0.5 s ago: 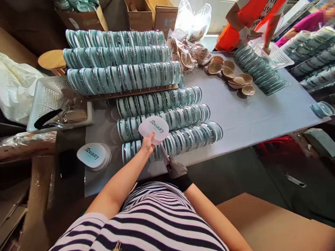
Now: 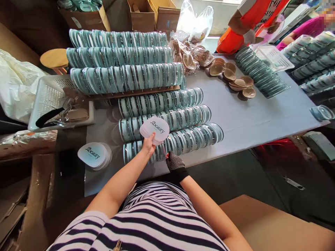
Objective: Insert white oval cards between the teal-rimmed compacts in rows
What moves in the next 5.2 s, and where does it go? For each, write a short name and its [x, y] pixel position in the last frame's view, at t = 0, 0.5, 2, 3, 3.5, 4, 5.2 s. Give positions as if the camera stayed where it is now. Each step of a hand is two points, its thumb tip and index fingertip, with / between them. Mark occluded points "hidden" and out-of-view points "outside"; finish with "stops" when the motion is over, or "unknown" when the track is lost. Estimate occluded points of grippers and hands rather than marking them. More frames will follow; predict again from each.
stack of white oval cards: [155, 130] [154, 130] [144, 132] [142, 133] [145, 133] [96, 141] [94, 149]
white oval card: hidden hidden hidden hidden hidden [158, 137] [146, 154]
left hand: [155, 132]/[152, 129] [155, 133]/[152, 129] [145, 134]/[141, 130] [142, 135]/[140, 132] [146, 137]/[143, 133] [109, 142]/[101, 141] [137, 154]/[138, 146]

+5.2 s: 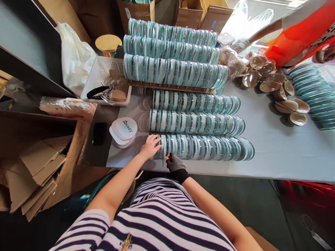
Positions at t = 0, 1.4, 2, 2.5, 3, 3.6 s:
left hand: [160, 146]/[162, 139] [151, 140]/[150, 132] [128, 137]/[126, 130] [127, 136]/[126, 130] [126, 137]/[125, 129] [152, 145]/[151, 141]
right hand: [166, 157]/[166, 159] [163, 153]/[166, 158] [134, 132]/[135, 123] [142, 128]/[142, 124] unknown

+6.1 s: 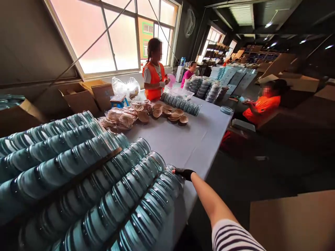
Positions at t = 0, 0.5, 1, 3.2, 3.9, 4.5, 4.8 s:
row of teal-rimmed compacts: [144, 224] [189, 162] [203, 143] [174, 152] stops
row of teal-rimmed compacts: [113, 209] [113, 209] [113, 209] [133, 209] [125, 221] [130, 218] [130, 218]
right hand: [173, 171]/[172, 171] [192, 156]/[186, 154] [210, 126]/[211, 123] [118, 204]/[122, 201] outside outside outside

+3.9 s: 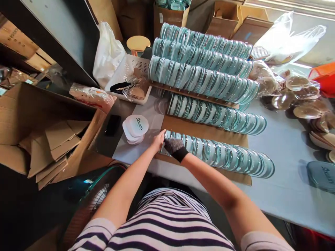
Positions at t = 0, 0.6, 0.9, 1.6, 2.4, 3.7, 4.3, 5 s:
left hand: [164, 134]/[166, 130] [172, 142]/[172, 133] [174, 143]/[175, 136] [174, 143]/[176, 135] [184, 152]/[185, 141] [192, 158]/[196, 146] [204, 159]/[209, 147] [208, 161]/[212, 148]
right hand: [165, 143]/[165, 144] [179, 141]/[179, 141] [179, 134]/[179, 135] [180, 157]/[180, 158] [185, 162]/[182, 160] [192, 168]/[191, 168] [208, 144]/[207, 143] [218, 160]/[215, 160]

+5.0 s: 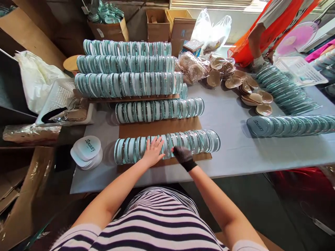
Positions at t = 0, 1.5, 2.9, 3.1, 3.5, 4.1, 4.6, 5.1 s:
left hand: [164, 153]/[164, 140] [182, 150]/[181, 137] [191, 150]/[191, 138] [191, 150]/[191, 139] [195, 149]/[195, 138] [200, 149]/[199, 137] [202, 148]/[202, 136] [208, 145]/[205, 133]
right hand: [172, 148]/[173, 149] [180, 134]/[179, 133] [193, 139]/[191, 140] [194, 154]/[192, 155] [202, 143]/[200, 142] [203, 149]/[202, 149] [209, 143]/[207, 142] [207, 132]/[205, 132]

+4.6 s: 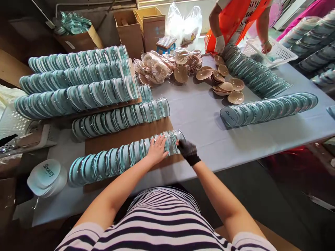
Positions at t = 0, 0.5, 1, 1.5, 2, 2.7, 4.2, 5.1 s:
stack of white oval cards: [46, 174] [46, 174] [46, 174] [46, 174] [41, 175] [48, 167] [159, 129] [172, 128]
white oval card: hidden hidden hidden hidden hidden [41, 166] [193, 154] [184, 147]
left hand: [168, 151]/[167, 139] [175, 148]/[173, 135] [176, 148]/[174, 135] [138, 167]/[137, 155] [42, 185]/[35, 177] [34, 179]/[38, 173] [157, 135]/[157, 128] [170, 131]/[170, 127]
right hand: [176, 144]/[176, 143] [173, 134]/[173, 134] [181, 158]/[181, 157] [163, 172]/[163, 173] [50, 159]/[62, 149] [39, 167]/[48, 164] [201, 158]/[201, 158] [189, 150]/[189, 152]

